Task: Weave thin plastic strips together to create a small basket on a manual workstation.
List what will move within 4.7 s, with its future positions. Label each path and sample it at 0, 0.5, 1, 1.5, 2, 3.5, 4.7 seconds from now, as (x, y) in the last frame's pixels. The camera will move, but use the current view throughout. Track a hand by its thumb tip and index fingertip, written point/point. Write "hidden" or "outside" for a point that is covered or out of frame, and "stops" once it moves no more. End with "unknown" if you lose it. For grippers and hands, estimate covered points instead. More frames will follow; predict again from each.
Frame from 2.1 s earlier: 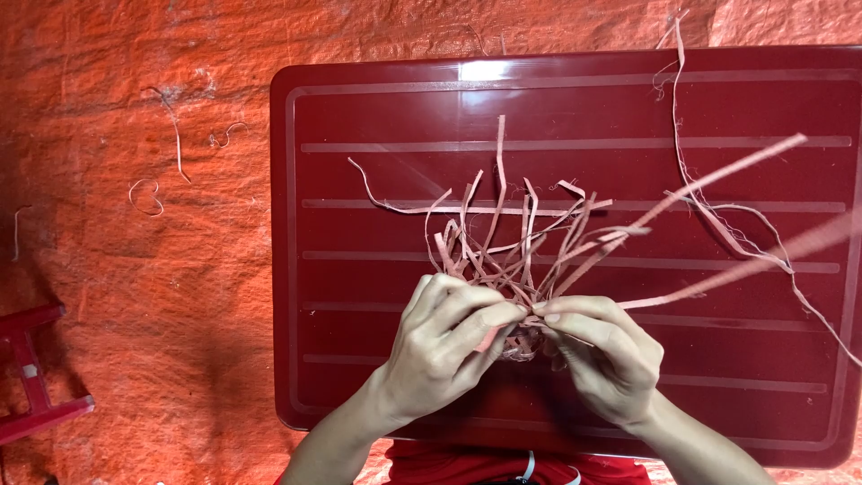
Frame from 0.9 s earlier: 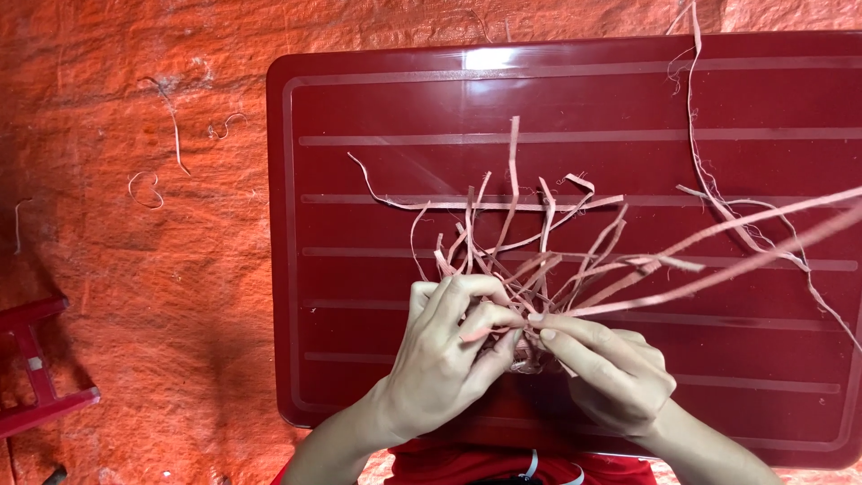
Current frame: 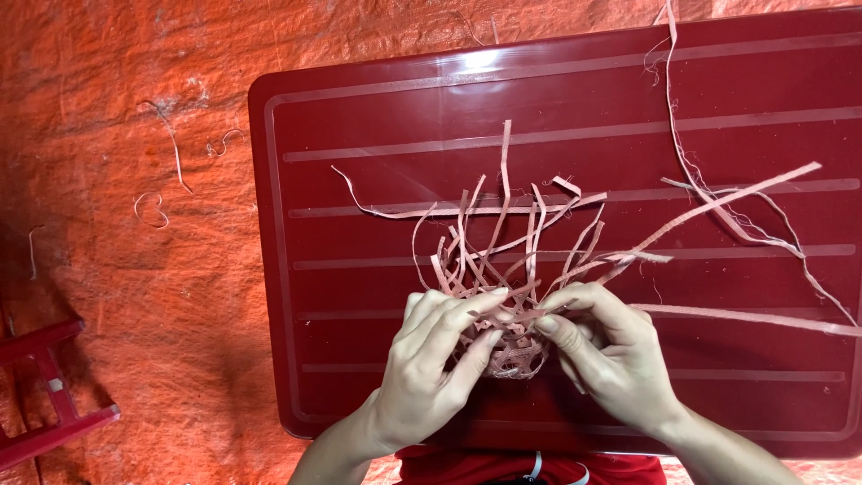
partly woven pink strip basket: (512, 339) (509, 340) (513, 337) (515, 340) (525, 332) (506, 334) (523, 322)
left hand: (496, 332)/(497, 295) (503, 338)/(489, 330) (518, 344)/(514, 322) (523, 332)/(517, 309) (501, 328)/(494, 325) (509, 319)/(509, 311) (547, 365)/(520, 309)
right hand: (544, 324)/(543, 313) (537, 328)/(537, 319) (549, 320)/(548, 309) (553, 321)/(554, 305) (559, 298)/(558, 295) (532, 319)/(525, 309) (539, 303)/(543, 296)

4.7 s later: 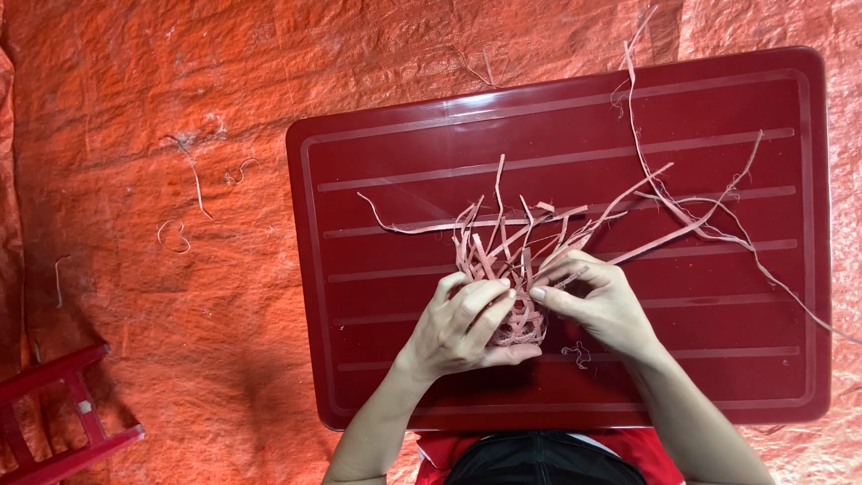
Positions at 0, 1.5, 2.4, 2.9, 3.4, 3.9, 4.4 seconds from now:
partly woven pink strip basket: (516, 310) (522, 300) (527, 298) (531, 297) (528, 293) (525, 294) (520, 292)
left hand: (539, 348)/(511, 297) (491, 271)/(483, 271) (536, 337)/(525, 275) (532, 341)/(522, 276) (533, 335)/(519, 270) (524, 340)/(522, 278) (522, 337)/(519, 278)
right hand: (530, 292)/(533, 286) (568, 306)/(559, 289) (568, 278)/(565, 292) (572, 273)/(570, 287) (560, 289)/(562, 284) (554, 306)/(549, 292) (541, 308)/(545, 311)

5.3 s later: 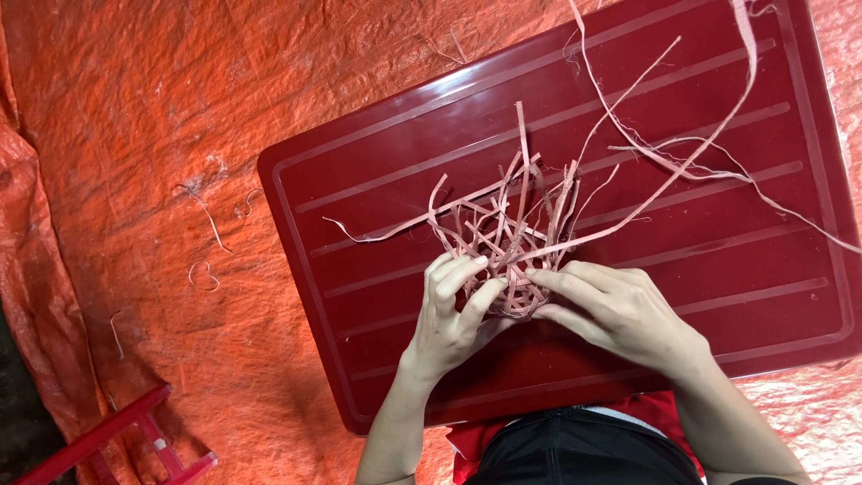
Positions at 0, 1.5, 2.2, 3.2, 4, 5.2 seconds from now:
left hand: (520, 311)/(506, 280) (515, 309)/(505, 291) (512, 310)/(510, 296) (511, 309)/(511, 298) (515, 308)/(515, 303) (513, 304)/(516, 281)
right hand: (545, 306)/(531, 278) (567, 269)/(547, 258) (555, 276)/(518, 264) (537, 258)/(524, 258) (535, 275)/(543, 267) (576, 263)/(567, 267)

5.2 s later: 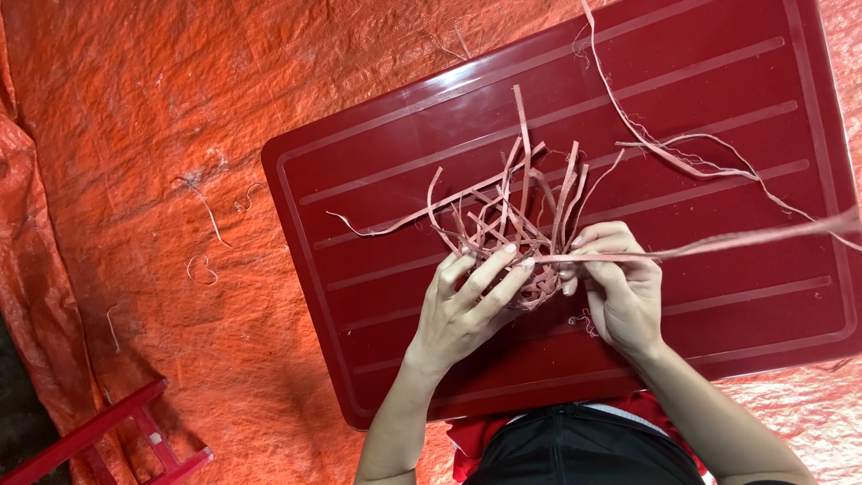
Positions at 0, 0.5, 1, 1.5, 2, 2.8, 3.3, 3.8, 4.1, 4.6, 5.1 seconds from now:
left hand: (522, 294)/(528, 269) (524, 294)/(526, 263) (523, 293)/(528, 271) (521, 299)/(509, 269) (521, 295)/(516, 270) (520, 300)/(525, 281) (518, 305)/(534, 294) (514, 302)/(536, 287) (513, 300)/(534, 279) (527, 298)/(527, 267) (526, 301)/(523, 264)
right hand: (588, 253)/(578, 256) (612, 236)/(594, 240) (582, 256)/(587, 252) (573, 238)/(572, 238) (575, 241)/(573, 243) (550, 266)/(545, 259) (538, 245)/(508, 233) (533, 260)/(529, 255) (543, 252)/(537, 252) (556, 263)/(541, 269) (539, 259)/(534, 221)

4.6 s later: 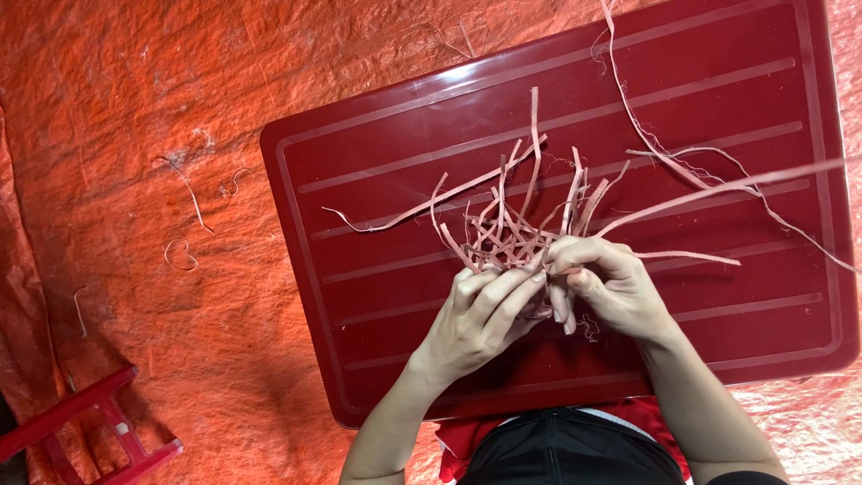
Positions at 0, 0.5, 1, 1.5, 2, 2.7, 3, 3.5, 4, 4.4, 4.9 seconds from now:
left hand: (536, 305)/(541, 274) (537, 308)/(537, 271) (531, 302)/(529, 264) (537, 308)/(526, 258) (533, 307)/(519, 263) (529, 299)/(517, 252) (528, 297)/(518, 275) (528, 288)/(528, 286) (525, 288)/(522, 283) (525, 303)/(514, 284) (528, 316)/(518, 290)
right hand: (572, 272)/(554, 277) (553, 267)/(551, 228) (580, 279)/(579, 269) (562, 258)/(567, 247) (564, 261)/(567, 265) (544, 298)/(544, 292) (537, 293)/(541, 293) (540, 293)/(549, 300) (536, 291)/(535, 292) (568, 294)/(577, 278) (619, 237)/(614, 222)

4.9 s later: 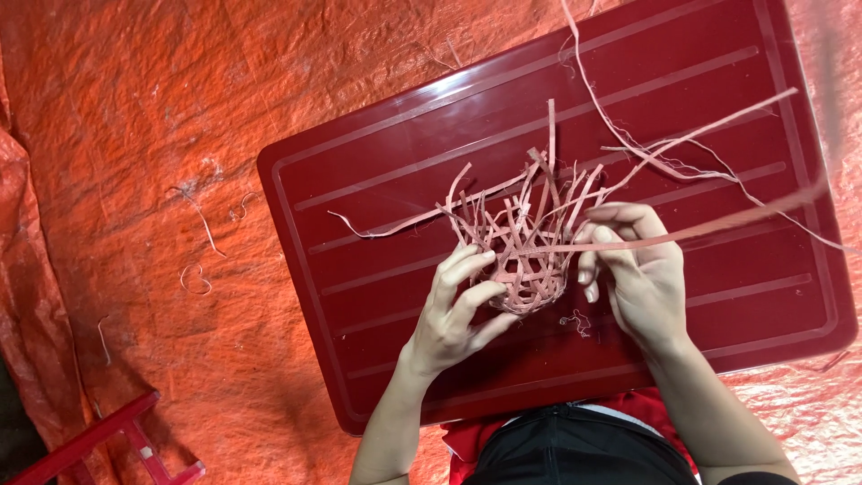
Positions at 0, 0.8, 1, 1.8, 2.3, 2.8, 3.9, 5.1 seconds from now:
partly woven pink strip basket: (523, 271) (518, 279) (521, 280) (514, 281) (513, 280) (512, 272) (496, 286) (481, 291)
left hand: (518, 311)/(505, 286) (521, 323)/(509, 264) (519, 318)/(502, 258) (515, 310)/(511, 270) (516, 309)/(513, 273) (515, 307)/(513, 276) (509, 317)/(495, 278) (484, 287)/(479, 279)
right hand: (600, 229)/(594, 214) (578, 240)/(579, 237) (583, 244)/(584, 245) (556, 249)/(559, 232) (550, 262)/(557, 264) (552, 253)/(556, 253) (517, 290)/(507, 279) (541, 311)/(534, 308)

